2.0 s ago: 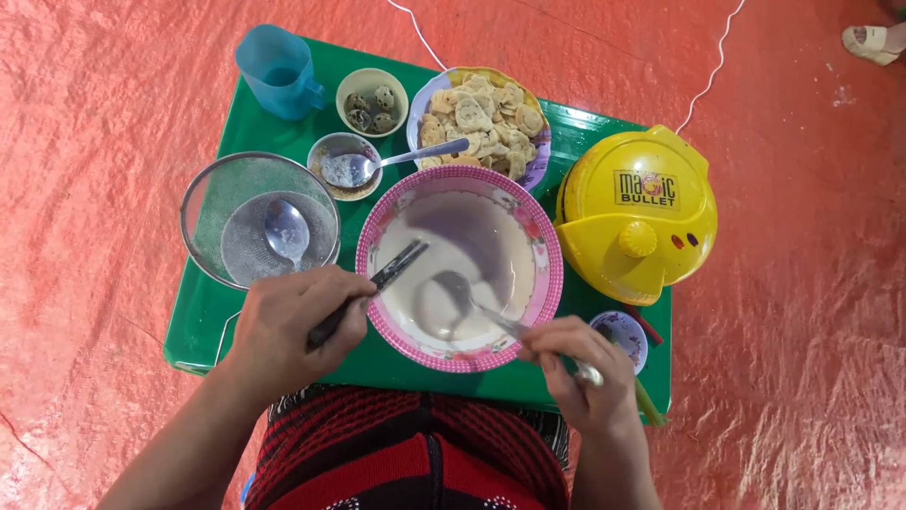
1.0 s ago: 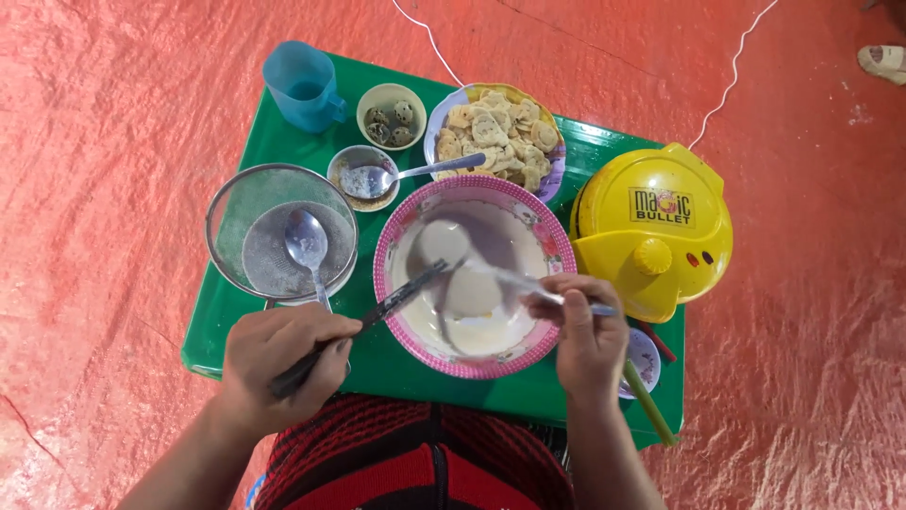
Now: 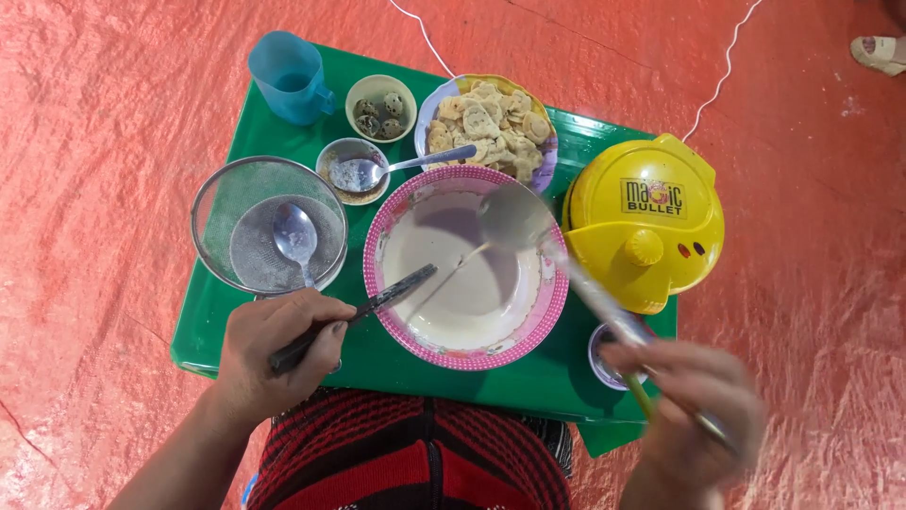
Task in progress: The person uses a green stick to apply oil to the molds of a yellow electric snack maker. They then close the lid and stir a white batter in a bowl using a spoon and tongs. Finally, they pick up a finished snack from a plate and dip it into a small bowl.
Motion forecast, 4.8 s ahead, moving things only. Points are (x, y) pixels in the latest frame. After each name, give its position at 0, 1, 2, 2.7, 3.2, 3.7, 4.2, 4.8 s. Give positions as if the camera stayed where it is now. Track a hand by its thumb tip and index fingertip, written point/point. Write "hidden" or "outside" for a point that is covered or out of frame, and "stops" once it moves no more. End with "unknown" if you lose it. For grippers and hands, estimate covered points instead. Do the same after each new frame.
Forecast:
metal ladle: (595, 297) (532, 297) (528, 284) (481, 304) (488, 330) (536, 348) (521, 345) (490, 311)
black-handled tongs: (355, 315) (382, 295) (357, 315) (376, 337) (356, 303) (355, 305) (350, 304) (384, 354)
left hand: (338, 320)/(349, 317) (373, 306)/(385, 305) (347, 313)/(358, 320) (367, 337)/(380, 342) (351, 310)/(359, 316) (348, 312)/(359, 315) (345, 312)/(353, 315) (370, 358)/(383, 367)
right hand: (666, 389)/(661, 398) (551, 341)/(548, 333) (553, 323)/(544, 313) (520, 344)/(510, 335) (517, 384)/(512, 359) (571, 381)/(554, 374) (563, 384)/(553, 379) (528, 361)/(520, 350)

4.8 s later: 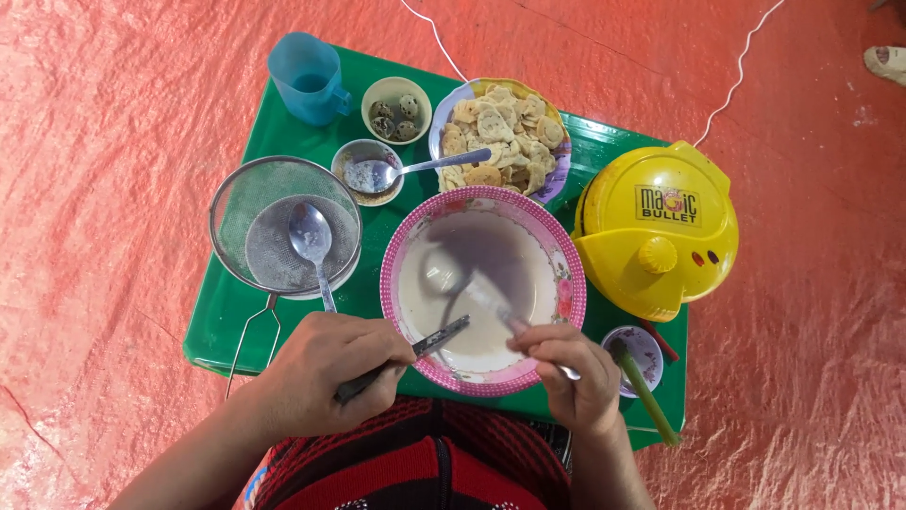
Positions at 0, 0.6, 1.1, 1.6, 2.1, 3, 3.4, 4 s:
metal ladle: (507, 316) (559, 332) (529, 319) (549, 323) (599, 298) (525, 301) (566, 351) (566, 354)
black-handled tongs: (403, 356) (369, 316) (373, 336) (396, 347) (394, 300) (402, 279) (417, 308) (417, 324)
left hand: (390, 360)/(402, 369) (364, 322)/(377, 323) (361, 339)/(378, 342) (383, 349)/(396, 354) (402, 301)/(389, 307) (413, 269)/(402, 287) (417, 298)/(399, 311) (428, 317)/(401, 326)
right hand: (545, 367)/(536, 355) (598, 387)/(586, 381) (536, 386)/(534, 372) (631, 365)/(610, 364) (665, 418)/(673, 403) (578, 345)/(572, 333) (625, 376)/(611, 370) (614, 387)/(599, 361)

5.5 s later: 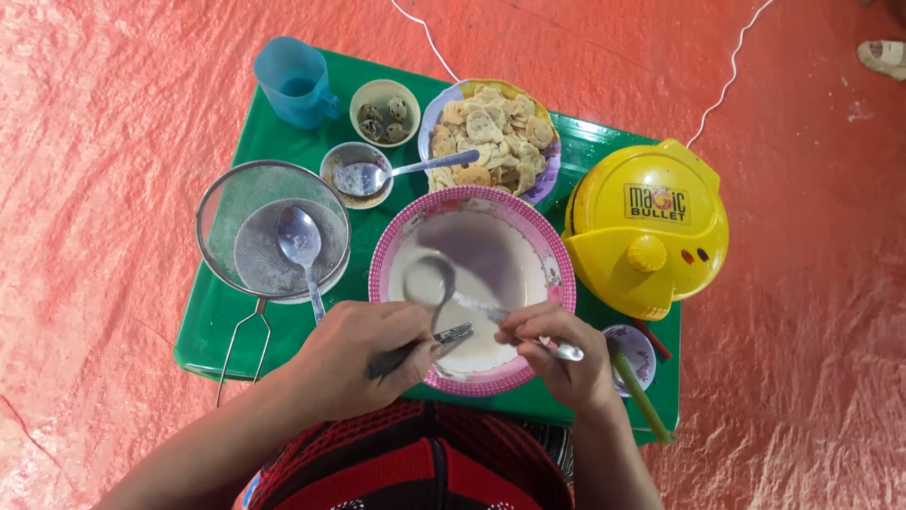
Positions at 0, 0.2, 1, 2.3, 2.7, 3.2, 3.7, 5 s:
metal ladle: (495, 315) (545, 310) (520, 309) (520, 290) (565, 304) (580, 329) (526, 340) (511, 326)
black-handled tongs: (419, 346) (400, 322) (385, 333) (355, 317) (386, 313) (382, 309) (365, 314) (407, 344)
left hand: (428, 347)/(411, 354) (401, 315)/(389, 337) (395, 330)/(378, 347) (360, 303)/(351, 328) (387, 309)/(381, 328) (380, 302)/(375, 321) (372, 308)/(361, 320) (410, 339)/(394, 359)
right hand: (523, 344)/(521, 335) (559, 341)/(558, 336) (544, 349)/(540, 342) (554, 315)/(548, 314) (603, 384)/(606, 375) (628, 446)/(631, 434) (575, 368)/(566, 361) (559, 346)/(550, 343)

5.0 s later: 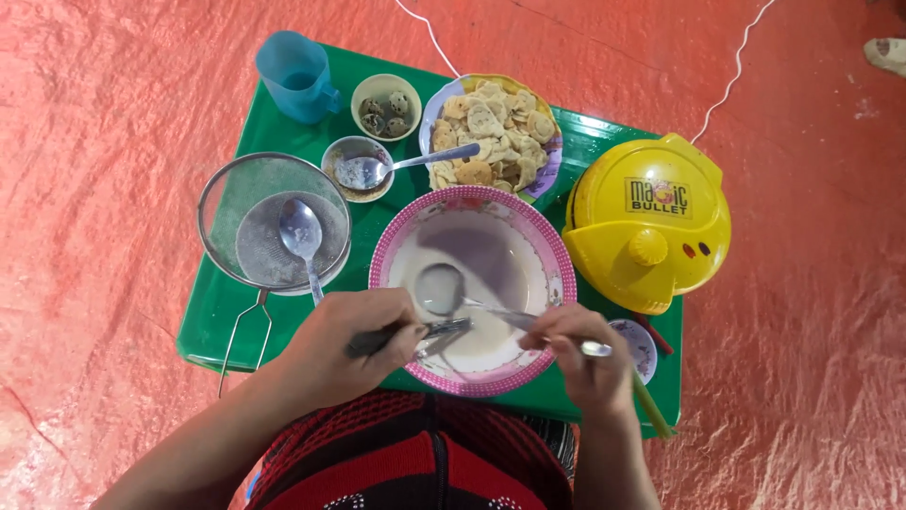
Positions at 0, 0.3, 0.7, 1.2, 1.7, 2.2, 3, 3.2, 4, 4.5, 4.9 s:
metal ladle: (512, 317) (561, 305) (504, 305) (521, 340) (528, 298) (550, 306) (542, 334) (538, 305) (559, 295) (522, 321) (555, 338)
black-handled tongs: (409, 334) (402, 312) (383, 289) (378, 296) (377, 321) (377, 322) (371, 333) (380, 330) (385, 320) (374, 324) (391, 320)
left hand: (412, 329)/(396, 348) (401, 311)/(397, 327) (381, 280)/(377, 304) (378, 294)/(374, 304) (383, 312)/(364, 332) (384, 315)/(370, 335) (383, 320)/(359, 344) (388, 323)/(374, 342) (389, 317)/(385, 331) (380, 321)/(368, 336) (392, 322)/(383, 332)
right hand: (560, 337)/(551, 335) (599, 330)/(593, 328) (536, 334)/(536, 330) (566, 366)/(560, 360) (568, 335)/(566, 331) (574, 348)/(571, 343) (596, 361)/(588, 358) (566, 344)/(559, 340) (598, 435)/(597, 418) (566, 367)/(561, 356) (607, 378)/(594, 375)

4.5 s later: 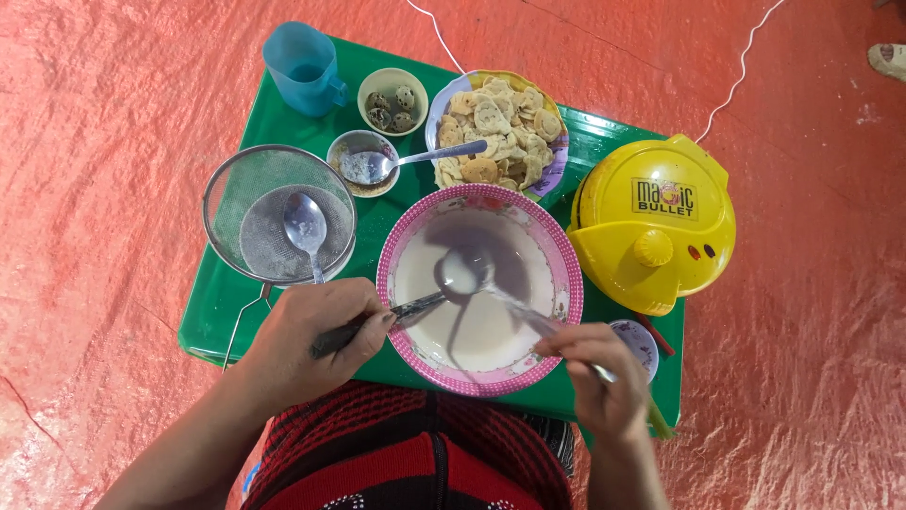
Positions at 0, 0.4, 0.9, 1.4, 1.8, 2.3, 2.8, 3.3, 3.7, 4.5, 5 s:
metal ladle: (531, 319) (563, 337) (570, 334) (551, 315) (508, 299) (523, 316) (534, 331) (546, 337) stops
black-handled tongs: (382, 319) (399, 315) (403, 328) (404, 331) (395, 318) (379, 321) (387, 333) (381, 346) stops
powder-coated metal spoon: (412, 159) (412, 159) (412, 159) (412, 159) (412, 159) (412, 159) (412, 159) (412, 159) (414, 158) (416, 124) (403, 138)
left hand: (388, 316)/(376, 331) (400, 318)/(390, 327) (408, 325)/(391, 338) (409, 329)/(397, 343) (397, 316)/(388, 328) (389, 319)/(381, 328) (394, 337)/(381, 346) (385, 356)/(374, 358) (387, 363)/(374, 365) stops
right hand: (574, 366)/(568, 355) (614, 378)/(601, 374) (612, 374)/(602, 365) (563, 357)/(554, 357) (531, 344)/(528, 339) (557, 353)/(548, 340) (570, 400)/(563, 372) (626, 354)/(610, 300) (486, 148)/(495, 113) (443, 92)/(443, 96) (394, 141)/(397, 136)

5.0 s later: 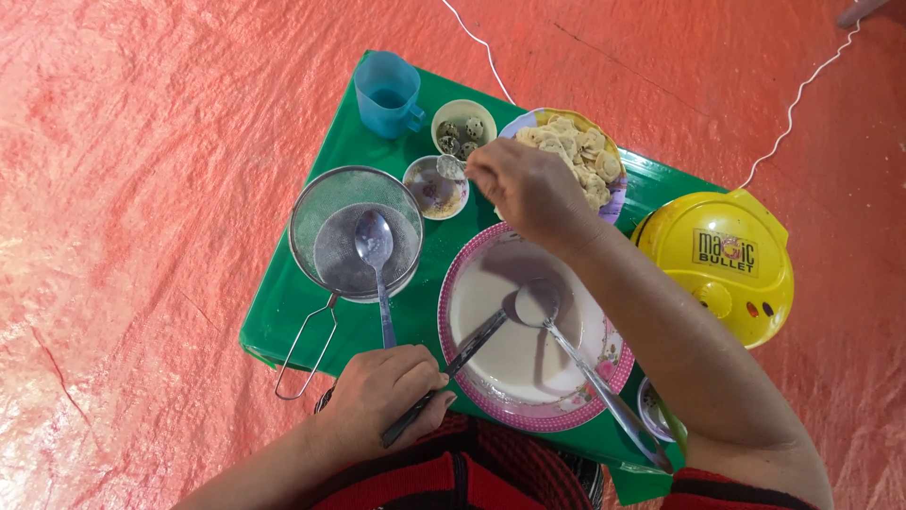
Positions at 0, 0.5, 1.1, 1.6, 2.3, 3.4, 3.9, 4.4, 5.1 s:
powder-coated metal spoon: (478, 169) (482, 176) (492, 178) (492, 173) (654, 262) (485, 166) (489, 166) (558, 183) (525, 171)
left hand: (449, 390)/(437, 390) (450, 388)/(437, 388) (451, 389)/(439, 389) (451, 391)/(440, 389) (448, 386)/(442, 380) (447, 383)/(439, 377) stops
right hand: (471, 171)/(472, 166) (486, 175)/(481, 171) (527, 147)/(510, 160) (540, 150)/(525, 158) (724, 269)/(706, 258) (507, 158)/(496, 156) (523, 139)/(507, 149) (625, 160)/(606, 165) (597, 144)/(579, 149)

